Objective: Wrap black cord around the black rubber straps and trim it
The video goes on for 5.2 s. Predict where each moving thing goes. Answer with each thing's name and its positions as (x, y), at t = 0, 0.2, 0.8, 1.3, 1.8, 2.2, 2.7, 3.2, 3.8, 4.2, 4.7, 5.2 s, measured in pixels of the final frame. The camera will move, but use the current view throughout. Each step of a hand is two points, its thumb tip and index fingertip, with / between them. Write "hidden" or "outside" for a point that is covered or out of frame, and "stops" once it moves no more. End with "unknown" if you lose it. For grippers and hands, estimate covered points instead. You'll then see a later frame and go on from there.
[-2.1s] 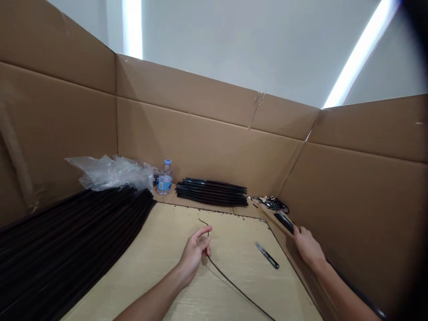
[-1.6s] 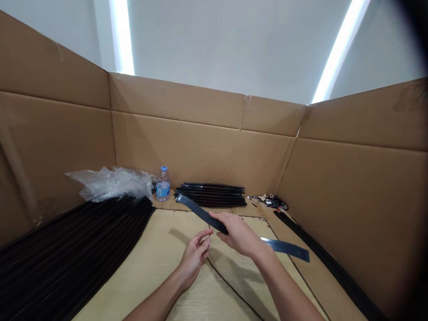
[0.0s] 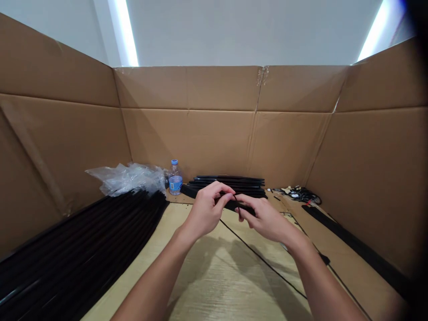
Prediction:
black rubber strap: (246, 210) (247, 212) (248, 206) (249, 204) (249, 208) (249, 206) (249, 207) (249, 207) (251, 205) (251, 205) (251, 203) (251, 201)
left hand: (233, 194)/(236, 197) (231, 195)/(232, 198) (228, 195)/(227, 198) (223, 192)/(224, 194) (225, 192)/(226, 195) (228, 194)/(224, 198) (229, 194)/(224, 197) (227, 193)/(223, 197) (228, 194)/(224, 197) stops
right hand: (238, 208)/(229, 201) (238, 215)/(228, 199) (235, 208)/(234, 205) (236, 205)/(235, 199) (240, 196)/(241, 210) (238, 200)/(237, 206) (237, 206)/(237, 207) (239, 200)/(240, 211) (236, 204)/(239, 206) (236, 206)/(239, 204) (237, 202)/(240, 207) (240, 197)/(246, 209)

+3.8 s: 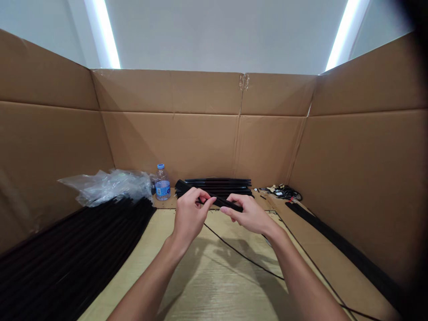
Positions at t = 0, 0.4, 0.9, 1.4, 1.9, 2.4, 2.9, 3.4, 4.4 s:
black rubber strap: (235, 208) (236, 208) (236, 206) (236, 204) (237, 205) (238, 200) (236, 201) (237, 203) (233, 219)
black cord: (233, 248) (233, 248) (234, 250) (234, 247) (232, 221) (231, 254) (234, 254) (238, 257) (229, 240)
left hand: (213, 198)/(210, 201) (214, 198)/(210, 202) (215, 198)/(211, 202) (215, 200)/(211, 204) (194, 190)/(193, 195) (220, 212)/(222, 213) (219, 200)/(219, 200) (218, 208)/(224, 214) (208, 208)/(211, 212)
right hand: (221, 208)/(225, 209) (221, 210)/(225, 207) (222, 205)/(227, 210) (225, 200)/(232, 212) (236, 205)/(244, 214) (229, 199)/(236, 213) (227, 198)/(235, 212) (225, 200)/(228, 203) (214, 219)/(223, 220)

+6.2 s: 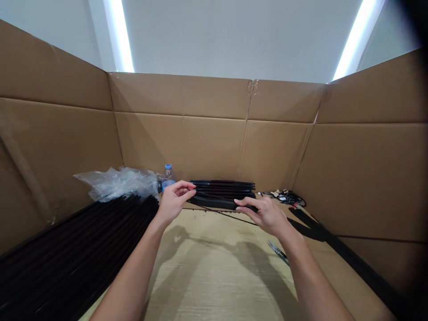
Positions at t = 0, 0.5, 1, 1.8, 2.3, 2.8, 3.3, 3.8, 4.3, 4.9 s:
black rubber strap: (243, 208) (244, 201) (238, 206) (228, 204) (232, 214) (230, 213) (235, 213) (240, 215) (243, 221) (243, 221)
black cord: (227, 216) (234, 237) (240, 253) (231, 254) (232, 254) (232, 248) (228, 248) (232, 254) (236, 257) (236, 259)
left hand: (198, 192)/(195, 188) (224, 216)/(225, 211) (233, 202)/(231, 196) (223, 199)/(213, 204) (230, 210)/(215, 211) (222, 203)/(211, 206) (224, 202)/(212, 206) (226, 209)/(219, 201) (221, 208)/(215, 208) (217, 210)/(216, 210)
right hand: (239, 208)/(236, 206) (237, 202)/(234, 198) (232, 200)/(229, 197) (230, 204)/(224, 202) (225, 225)/(233, 215) (228, 213)/(229, 203) (222, 213)/(230, 206) (227, 216)/(232, 196) (229, 224)/(229, 201) (228, 222)/(231, 200)

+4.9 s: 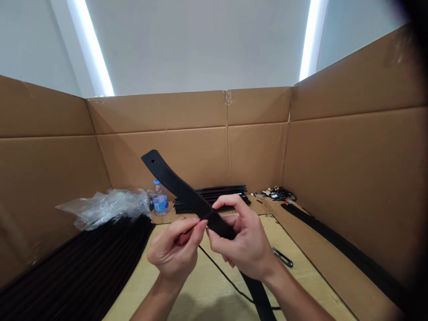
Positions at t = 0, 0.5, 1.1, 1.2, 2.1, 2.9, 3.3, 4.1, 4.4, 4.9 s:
black rubber strap: (223, 229) (224, 227) (220, 221) (216, 222) (219, 231) (219, 236) (222, 231) (222, 232) (219, 234) (217, 234)
black cord: (219, 269) (215, 267) (214, 256) (213, 258) (214, 261) (209, 270) (213, 264) (214, 262) (213, 261) (211, 260)
left hand: (200, 222)/(197, 222) (207, 213)/(206, 217) (199, 206)/(195, 221) (202, 210)/(196, 219) (204, 215)/(196, 224) (202, 216)/(199, 222) (204, 216)/(199, 224) (203, 213)/(199, 223) (201, 209)/(196, 222) (200, 207)/(197, 222)
right hand: (208, 233)/(212, 210) (215, 211)/(222, 215) (217, 212)/(211, 210) (214, 216)/(207, 208) (212, 206)/(212, 223) (203, 231)/(216, 220) (213, 204)/(213, 220) (212, 203)/(211, 220) (207, 207)/(212, 219) (205, 211)/(214, 219)

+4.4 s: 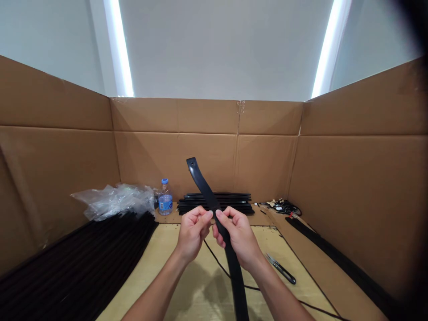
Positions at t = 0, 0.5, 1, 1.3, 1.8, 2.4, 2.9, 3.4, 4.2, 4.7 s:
black rubber strap: (226, 238) (225, 238) (230, 238) (238, 251) (258, 281) (278, 260) (261, 289) (257, 298) (258, 304) (260, 295)
black cord: (219, 264) (217, 262) (220, 262) (225, 271) (199, 290) outside (156, 247) (184, 269) (168, 253) (168, 247)
left hand: (210, 211)/(204, 223) (210, 210)/(205, 224) (217, 216)/(210, 226) (222, 227)/(215, 236) (193, 287)/(202, 273) outside (159, 236)/(158, 234) (231, 301)/(231, 292) (227, 287)/(226, 281) (165, 249)/(166, 246)
right hand: (218, 210)/(220, 222) (216, 214)/(222, 222) (223, 208)/(223, 220) (226, 216)/(228, 226) (242, 241)/(245, 252) (285, 228)/(280, 237) (246, 249)/(249, 261) (242, 254)/(245, 268) (241, 253)/(243, 267) (246, 247)/(247, 261)

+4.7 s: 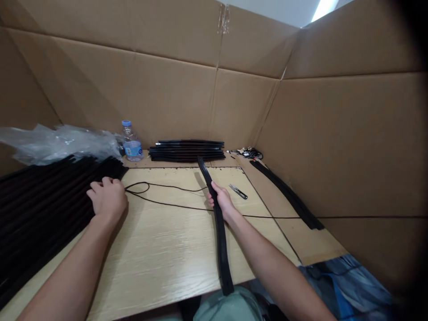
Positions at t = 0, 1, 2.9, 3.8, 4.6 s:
black cord: (136, 188) (138, 195) (122, 198) (127, 197) (127, 199)
left hand: (132, 190)/(133, 188) (191, 204)/(188, 202) (161, 191)/(158, 192) (194, 210)/(192, 209) (186, 206)/(184, 208)

